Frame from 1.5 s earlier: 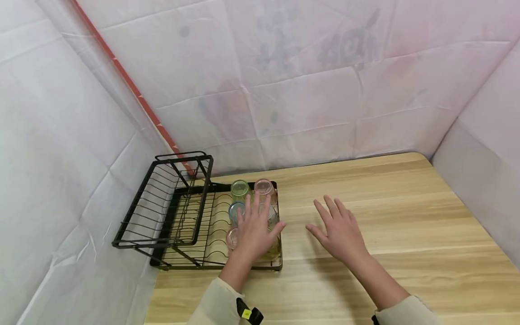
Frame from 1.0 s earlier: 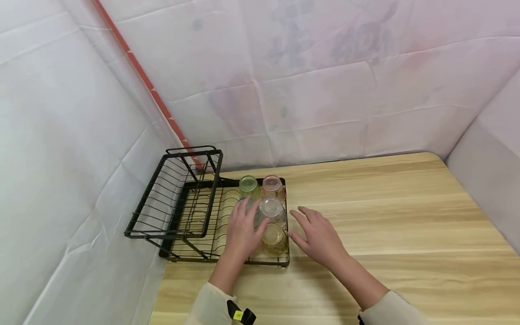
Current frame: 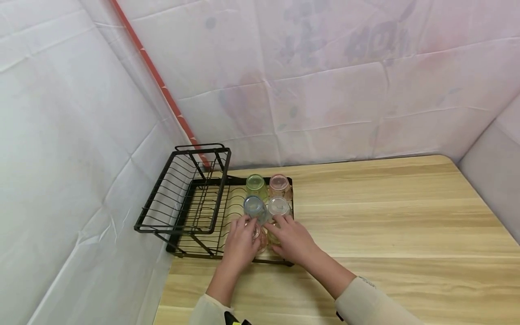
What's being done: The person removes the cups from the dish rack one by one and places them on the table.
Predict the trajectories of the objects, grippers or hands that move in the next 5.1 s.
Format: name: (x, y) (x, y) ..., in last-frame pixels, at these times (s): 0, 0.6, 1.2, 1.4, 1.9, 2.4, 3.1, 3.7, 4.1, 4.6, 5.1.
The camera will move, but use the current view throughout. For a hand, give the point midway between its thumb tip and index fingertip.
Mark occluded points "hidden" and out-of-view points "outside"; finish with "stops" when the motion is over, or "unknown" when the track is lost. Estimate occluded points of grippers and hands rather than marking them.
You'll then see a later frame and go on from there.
yellow translucent cup: (274, 237) (282, 230) (297, 219) (298, 218) (290, 219) (304, 221) (342, 212) (389, 202) (418, 203) (435, 199) (448, 202)
clear colorless cup: (279, 208) (279, 208) (279, 208) (279, 208) (279, 208) (279, 208) (287, 211) stops
left hand: (266, 230) (270, 222) (294, 219) (295, 218) (306, 214) (316, 214) (294, 212) stops
right hand: (276, 238) (285, 225) (315, 210) (317, 209) (303, 227) (308, 222) (346, 215) (392, 203) (423, 198) (439, 195) (453, 197)

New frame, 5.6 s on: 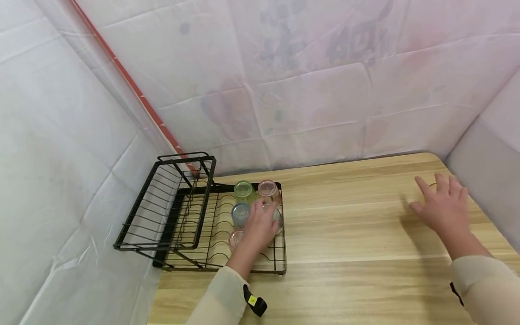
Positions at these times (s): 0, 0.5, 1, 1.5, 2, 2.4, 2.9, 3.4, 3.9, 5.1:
clear colorless cup: (275, 218) (271, 215) (286, 222) (289, 225) (305, 225) (319, 224) (354, 212) (392, 205) (399, 204) (407, 205)
pink translucent cup: (236, 240) (236, 240) (236, 240) (241, 244) (245, 247) stops
left hand: (285, 213) (281, 211) (282, 219) (274, 225) (257, 236) (257, 238) stops
right hand: (427, 189) (365, 203) (315, 211) (310, 217) (316, 223) (324, 225) (358, 212) (401, 202) (408, 199) (354, 213)

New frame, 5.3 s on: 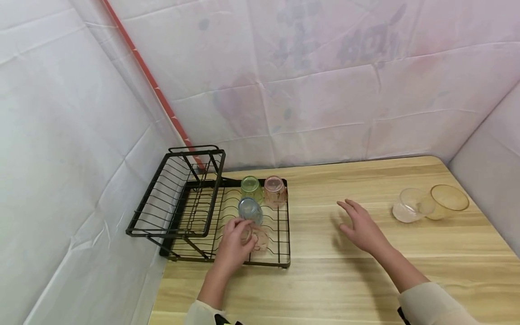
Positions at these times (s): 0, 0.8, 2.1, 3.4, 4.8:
pink translucent cup: (258, 238) (268, 235) (297, 233) (335, 229) (373, 209)
left hand: (262, 234) (266, 230) (300, 232) (265, 208) (262, 210)
right hand: (351, 216) (308, 227) (306, 234) (337, 230) (380, 206)

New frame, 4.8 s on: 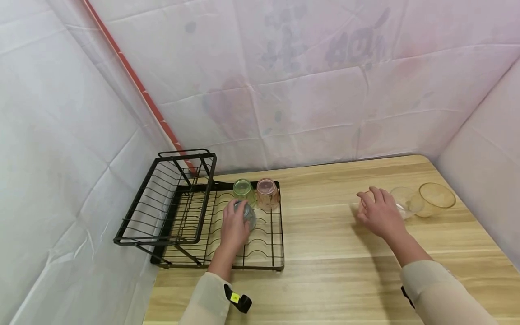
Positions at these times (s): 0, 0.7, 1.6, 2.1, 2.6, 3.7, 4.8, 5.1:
blue-gray translucent cup: (245, 214) (249, 217) (277, 227) (287, 226) (333, 235) (425, 237) (439, 227) (440, 227)
left hand: (255, 213) (258, 210) (272, 220) (284, 218) (280, 190) stops
right hand: (371, 205) (353, 210) (298, 220) (306, 222) (335, 236) (434, 234) (453, 225) (454, 222)

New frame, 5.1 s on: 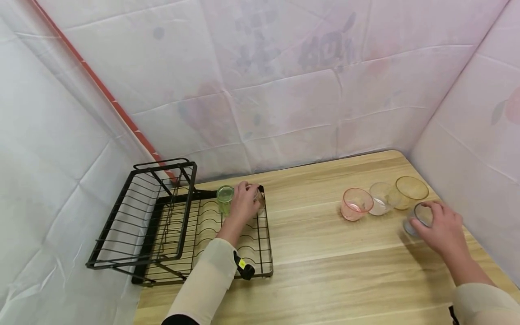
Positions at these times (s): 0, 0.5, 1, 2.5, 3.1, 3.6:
blue-gray translucent cup: (419, 219) (430, 222) stops
pink translucent cup: (255, 197) (255, 199) (268, 215) (304, 242) (336, 250) (376, 244)
green translucent cup: (226, 199) (226, 199) (226, 199) (231, 200) (233, 198) (236, 205)
left hand: (266, 194) (264, 192) (266, 210) (251, 198) (246, 193) (248, 199)
right hand: (432, 213) (421, 205) (352, 222) (310, 246) (335, 254) (379, 242)

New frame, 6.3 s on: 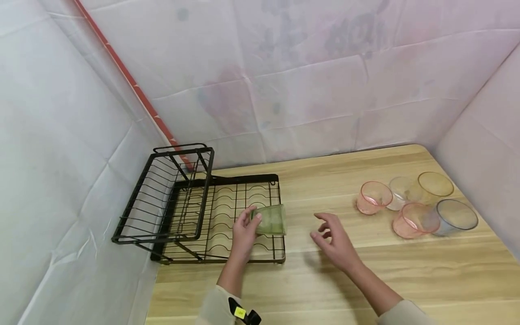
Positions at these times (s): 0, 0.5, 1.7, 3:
green translucent cup: (269, 219) (285, 229) (363, 231) (377, 220)
left hand: (267, 212) (284, 222) (285, 226) (364, 233)
right hand: (323, 226) (304, 219) (365, 229) (382, 218)

